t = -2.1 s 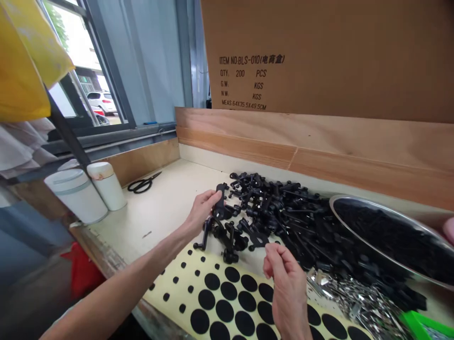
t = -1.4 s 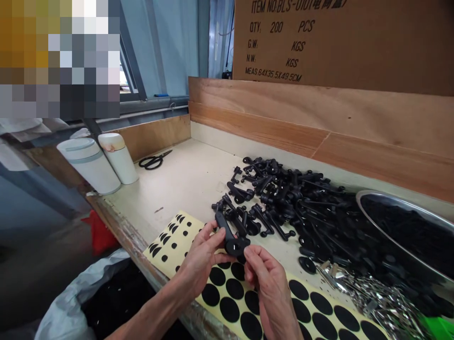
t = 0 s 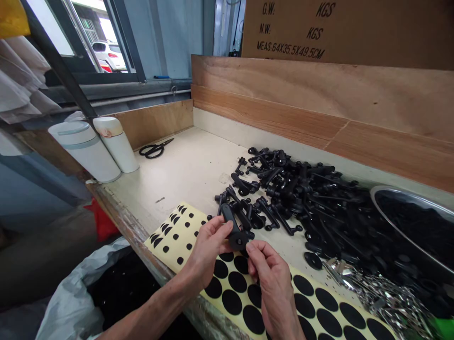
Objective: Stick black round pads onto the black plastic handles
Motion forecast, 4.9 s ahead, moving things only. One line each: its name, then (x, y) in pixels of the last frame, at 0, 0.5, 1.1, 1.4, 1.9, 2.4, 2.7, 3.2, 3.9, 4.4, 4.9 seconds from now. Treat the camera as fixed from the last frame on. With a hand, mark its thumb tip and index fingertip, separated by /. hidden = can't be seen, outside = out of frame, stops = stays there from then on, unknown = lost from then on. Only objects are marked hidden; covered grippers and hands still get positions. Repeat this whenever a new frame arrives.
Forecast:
black plastic handle: (232, 227) (232, 225) (233, 225) (233, 225) (233, 224) (234, 224) (233, 224) (233, 227) (211, 235) (168, 253) hidden
black round pad: (240, 241) (241, 239) (241, 239) (241, 240) (242, 238) (242, 239) (242, 239) (246, 242) (222, 253) hidden hidden
left hand: (236, 220)/(240, 224) (235, 220)/(240, 224) (235, 219)/(240, 225) (235, 220)/(240, 225) (235, 219)/(241, 224) (238, 221)/(242, 221) (241, 231)/(241, 222) (243, 235)/(241, 225) (219, 245)/(220, 237) (173, 265)/(176, 260) (218, 271)/(223, 259)
right hand: (249, 241)/(247, 256) (250, 240)/(247, 252) (250, 239)/(249, 253) (251, 239)/(249, 253) (251, 239)/(249, 251) (250, 239)/(249, 250) (251, 239)/(250, 251) (260, 249)/(252, 240) (227, 253)/(227, 251) (195, 286)/(188, 294) (234, 256)/(233, 255)

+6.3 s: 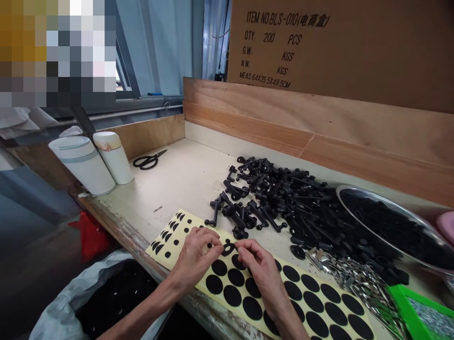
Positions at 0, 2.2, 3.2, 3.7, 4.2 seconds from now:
black round pad: (228, 248) hidden (253, 236) (250, 234) (249, 233)
left hand: (221, 244)/(220, 253) (244, 223)/(241, 223) (237, 220)/(239, 231) stops
right hand: (239, 247)/(236, 247) (278, 237)/(276, 229) (256, 242)/(253, 256) (252, 243)/(251, 255) (252, 242)/(250, 254)

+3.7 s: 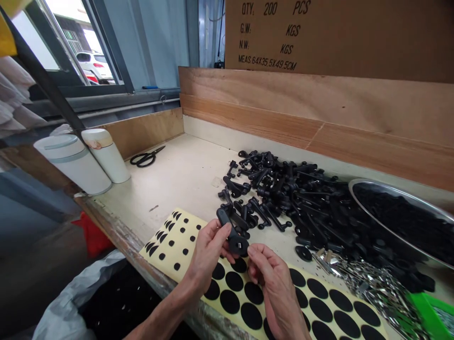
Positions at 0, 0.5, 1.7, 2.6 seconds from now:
black plastic handle: (230, 230) (230, 231) (226, 229) (218, 231)
black round pad: (240, 246) (239, 245) (238, 245) (230, 248)
left hand: (233, 222)/(235, 233) (233, 222)/(234, 233) (236, 239)/(233, 229) (227, 239)/(226, 229)
right hand: (250, 247)/(248, 260) (250, 245)/(248, 258) (247, 251)/(243, 256) (256, 255)/(244, 243)

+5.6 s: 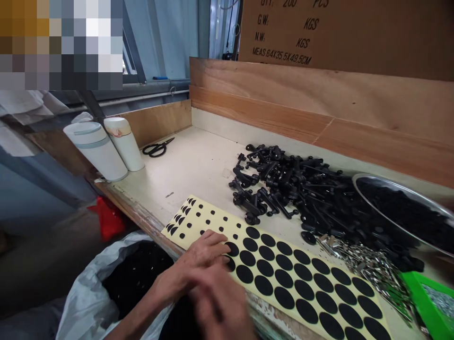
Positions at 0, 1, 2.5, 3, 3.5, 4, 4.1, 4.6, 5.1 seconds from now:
black plastic handle: hidden hidden (226, 180) (246, 212) stops
black round pad: (232, 249) (233, 251) (282, 215) (256, 226) (253, 229) stops
left hand: (229, 257)/(236, 257) (225, 263)/(231, 245) (236, 182)/(235, 187) (252, 209)/(248, 213) (251, 211)/(248, 216) stops
right hand: (194, 301)/(182, 284) (243, 256)/(240, 261) (294, 225)/(290, 230) (269, 228)/(268, 242) (263, 228)/(260, 239) stops

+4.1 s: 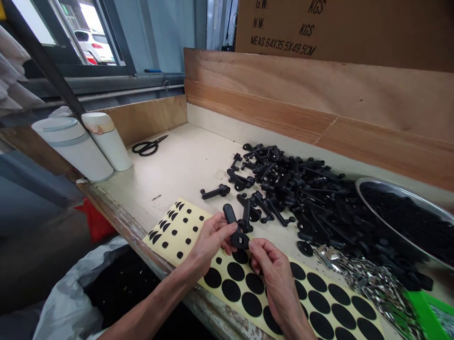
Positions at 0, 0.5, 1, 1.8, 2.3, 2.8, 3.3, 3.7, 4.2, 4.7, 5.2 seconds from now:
black plastic handle: (233, 224) (233, 223) (233, 223) (233, 223) (233, 223) (235, 223) (236, 226) (236, 224) (231, 228) (212, 229) hidden
black round pad: (241, 240) (242, 240) (241, 240) (241, 240) (241, 240) (243, 241) (247, 241) (248, 242) (241, 246) (223, 247) hidden
left hand: (240, 222)/(238, 226) (240, 222)/(239, 226) (240, 223)/(238, 226) (240, 222)/(239, 226) (240, 222)/(238, 226) (245, 229)/(242, 224) (249, 237)/(244, 226) (246, 236)/(243, 225) (242, 238)/(239, 228) (223, 238)/(217, 225) (170, 285)/(183, 269)
right hand: (251, 240)/(248, 253) (252, 239)/(248, 252) (251, 239)/(249, 253) (252, 239)/(249, 253) (251, 239)/(249, 253) (252, 240)/(252, 251) (257, 246)/(251, 246) (268, 248)/(258, 232) (254, 244)/(243, 235) (229, 249)/(225, 243) (223, 288)/(218, 276)

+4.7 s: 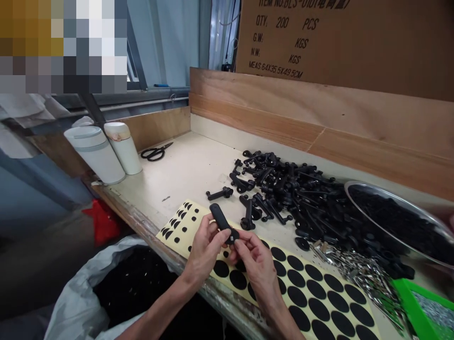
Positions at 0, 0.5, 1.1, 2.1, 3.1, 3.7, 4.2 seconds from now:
black plastic handle: (219, 194) (219, 194) (219, 194) (219, 194) (232, 228) (236, 226) (233, 223)
black round pad: (221, 269) (221, 269) (221, 269) (225, 248) (241, 240) (246, 238) (245, 235)
left hand: (232, 229)/(226, 219) (186, 272)/(197, 258) (215, 292)/(221, 271) (226, 248)/(222, 252) (235, 227)/(235, 228) (241, 224)/(245, 226) (237, 220)/(241, 223)
right hand: (238, 238)/(233, 236) (232, 276)/(227, 266) (230, 276)/(227, 279) (242, 257)/(241, 248) (252, 236)/(260, 214) (261, 233)/(271, 219) (256, 233)/(255, 248)

